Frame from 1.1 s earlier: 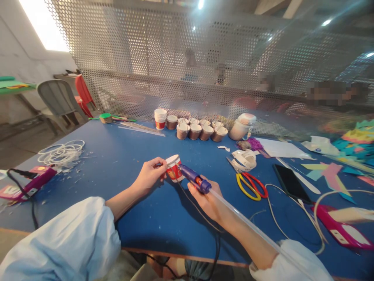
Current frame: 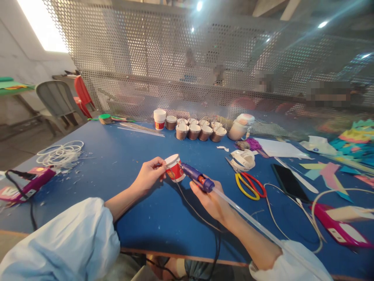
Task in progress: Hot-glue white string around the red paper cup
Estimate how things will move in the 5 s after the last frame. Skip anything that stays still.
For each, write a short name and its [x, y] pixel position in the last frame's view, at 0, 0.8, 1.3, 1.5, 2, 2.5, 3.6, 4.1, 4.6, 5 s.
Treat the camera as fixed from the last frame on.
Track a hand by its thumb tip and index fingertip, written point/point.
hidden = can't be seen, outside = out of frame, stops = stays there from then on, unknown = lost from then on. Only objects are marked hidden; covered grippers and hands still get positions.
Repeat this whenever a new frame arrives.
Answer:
red paper cup: [174, 168] [174, 169] [173, 169] [175, 169] [174, 168] [166, 160] [172, 168] [173, 173] stops
blue hot glue gun: [198, 178] [197, 179] [196, 181] [200, 176] [202, 165] stops
white string: [195, 209] [194, 210] [193, 210] [193, 210] [194, 213] [193, 202] [184, 191] [175, 171] stops
left hand: [169, 166]/[165, 169] [169, 168]/[165, 170] [170, 167]/[165, 169] [169, 167]/[165, 169] [168, 165]/[165, 168] [161, 158]/[159, 160] [168, 172]/[168, 173] [169, 174]/[169, 176] stops
right hand: [192, 183]/[198, 192] [191, 183]/[197, 192] [190, 185]/[194, 193] [193, 179]/[199, 191] [198, 165]/[199, 166] [205, 183]/[213, 193] [178, 171]/[179, 172] [181, 171]/[179, 174] stops

